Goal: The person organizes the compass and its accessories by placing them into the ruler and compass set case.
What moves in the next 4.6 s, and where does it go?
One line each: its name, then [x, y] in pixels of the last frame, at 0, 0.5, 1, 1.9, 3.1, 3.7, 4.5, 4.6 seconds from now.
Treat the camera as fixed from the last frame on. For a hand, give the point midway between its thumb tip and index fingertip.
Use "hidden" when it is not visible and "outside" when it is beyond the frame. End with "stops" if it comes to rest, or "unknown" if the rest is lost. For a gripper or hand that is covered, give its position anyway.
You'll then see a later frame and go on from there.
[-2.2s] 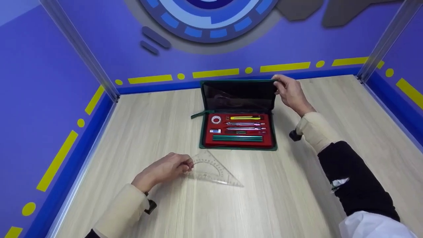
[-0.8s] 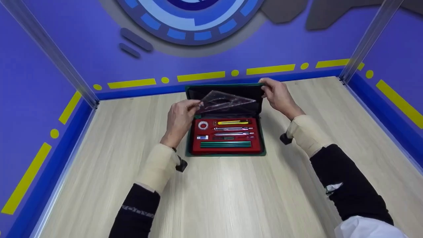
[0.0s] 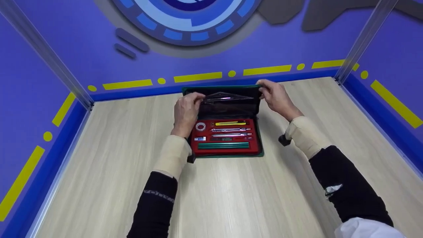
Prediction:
left hand: [206, 100] [212, 101] [212, 104] [212, 100] [211, 99] [207, 103] [223, 93] unknown

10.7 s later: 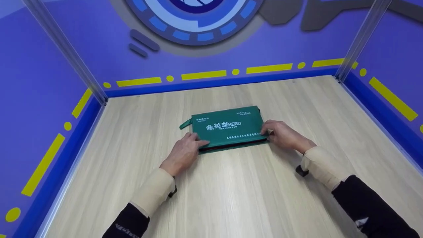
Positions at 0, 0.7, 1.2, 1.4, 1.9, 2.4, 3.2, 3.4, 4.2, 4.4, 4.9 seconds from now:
left hand: [206, 146] [223, 143] stops
right hand: [268, 139] [260, 136] [263, 118] [266, 113] [263, 112] [261, 112] [267, 120] [269, 124] [277, 144] [277, 146] [268, 149]

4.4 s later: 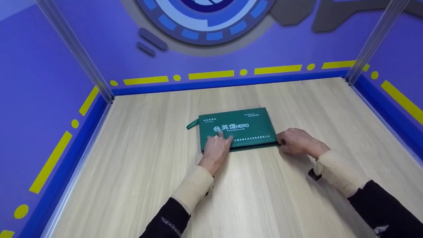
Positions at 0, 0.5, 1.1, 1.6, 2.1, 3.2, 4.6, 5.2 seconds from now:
left hand: [228, 143] [228, 142] [230, 143] [230, 143] [230, 143] [240, 152] [225, 157] [212, 157]
right hand: [285, 149] [276, 152] [251, 154] [242, 155] [243, 157] [262, 143] stops

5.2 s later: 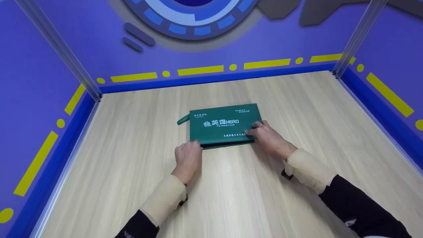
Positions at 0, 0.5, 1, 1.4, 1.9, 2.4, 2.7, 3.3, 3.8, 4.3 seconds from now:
left hand: [202, 153] [192, 150] [187, 145] [187, 140] [186, 131] [185, 123] stops

